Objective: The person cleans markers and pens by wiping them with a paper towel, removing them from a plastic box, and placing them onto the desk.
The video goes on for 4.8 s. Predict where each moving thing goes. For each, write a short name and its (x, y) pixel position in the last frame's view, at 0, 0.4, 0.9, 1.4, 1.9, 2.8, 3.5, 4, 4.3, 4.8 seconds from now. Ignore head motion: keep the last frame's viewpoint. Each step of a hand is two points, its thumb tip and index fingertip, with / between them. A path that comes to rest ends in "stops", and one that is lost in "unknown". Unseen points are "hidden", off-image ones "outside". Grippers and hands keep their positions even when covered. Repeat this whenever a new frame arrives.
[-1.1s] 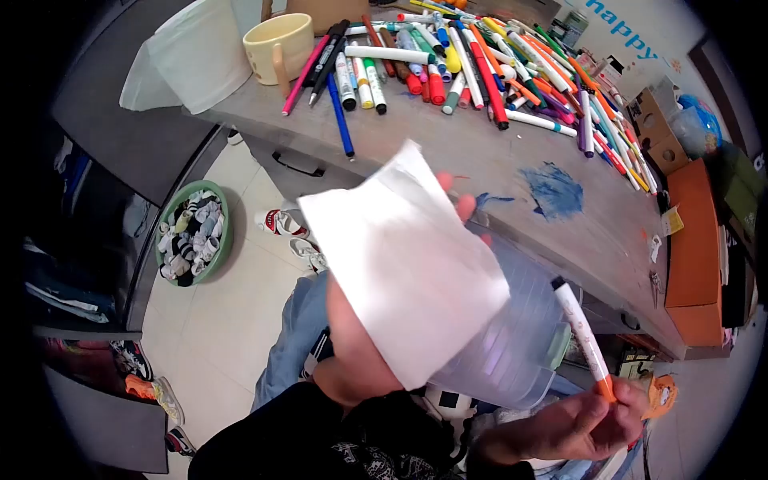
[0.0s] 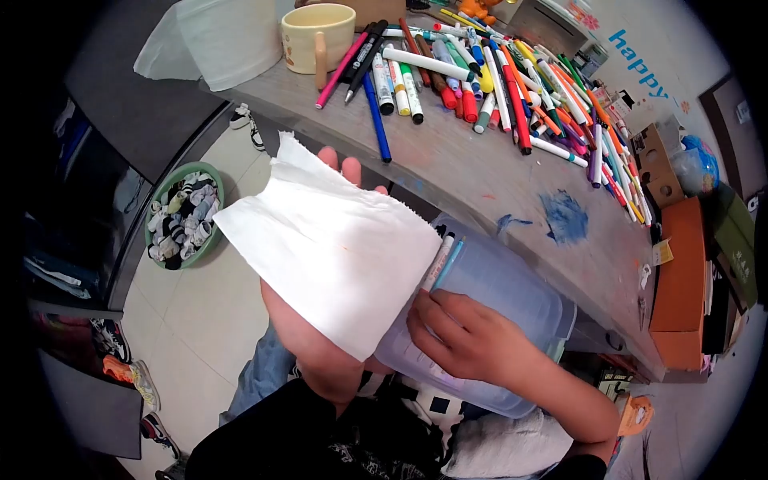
white paper towel: (332, 246) (328, 243) (319, 244) (350, 264) (412, 286) (435, 305) (442, 309) (447, 314) (438, 317) (438, 317)
dark blue pen: (377, 120) (377, 120) (377, 120) (390, 121) (438, 241) (413, 273) (451, 286) (469, 307) (473, 320) (479, 327)
left hand: (254, 225)/(303, 156) (254, 229)/(302, 161) (249, 230)/(294, 161) (267, 243)/(332, 170) (392, 247)/(459, 222) (437, 266)/(437, 313) (458, 269)/(447, 312) (450, 268)/(458, 316) (442, 271)/(452, 319) (443, 269)/(450, 318)
right hand: (440, 331)/(423, 315) (462, 273)/(467, 260) (386, 161)/(415, 154) (409, 166)/(434, 171) (479, 331)/(493, 328) (474, 346)/(487, 334) (482, 356)/(499, 357) (488, 363)/(505, 359) (493, 365)/(510, 367) (497, 376)/(514, 379)

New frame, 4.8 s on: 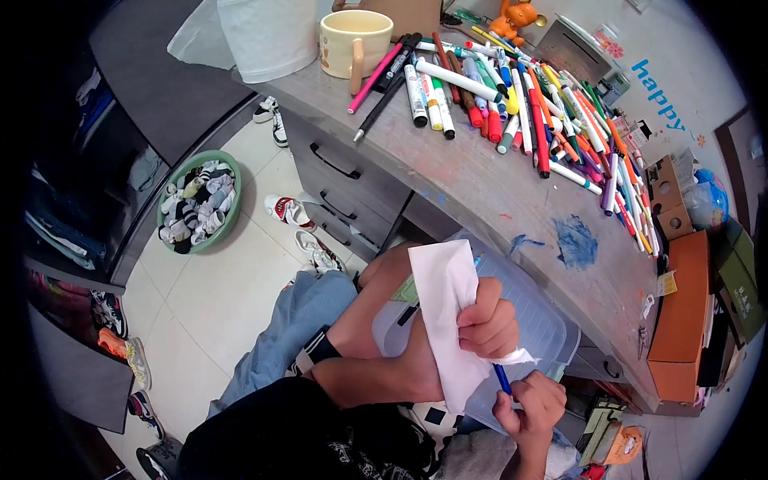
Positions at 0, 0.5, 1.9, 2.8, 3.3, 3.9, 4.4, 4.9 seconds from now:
white paper towel: (451, 324) (442, 316) (461, 297) (461, 298) (465, 299) (460, 300) (345, 253) (356, 252)
dark blue pen: (486, 338) (493, 354) (528, 348) (534, 356) (534, 361) (575, 331) (508, 345) (479, 305)
left hand: (461, 279)/(462, 326) (446, 264)/(459, 314) (442, 246)/(510, 231) (440, 245)/(498, 222) (454, 249)/(514, 236) (432, 242)/(503, 235) (272, 212)/(332, 163) (286, 215)/(347, 161)
right hand: (497, 389)/(513, 394) (502, 395)/(511, 399) (571, 395)/(547, 395) (577, 408)/(560, 414) (570, 420)/(559, 416) (585, 395)/(575, 395) (521, 388)/(534, 394) (471, 363)/(481, 363)

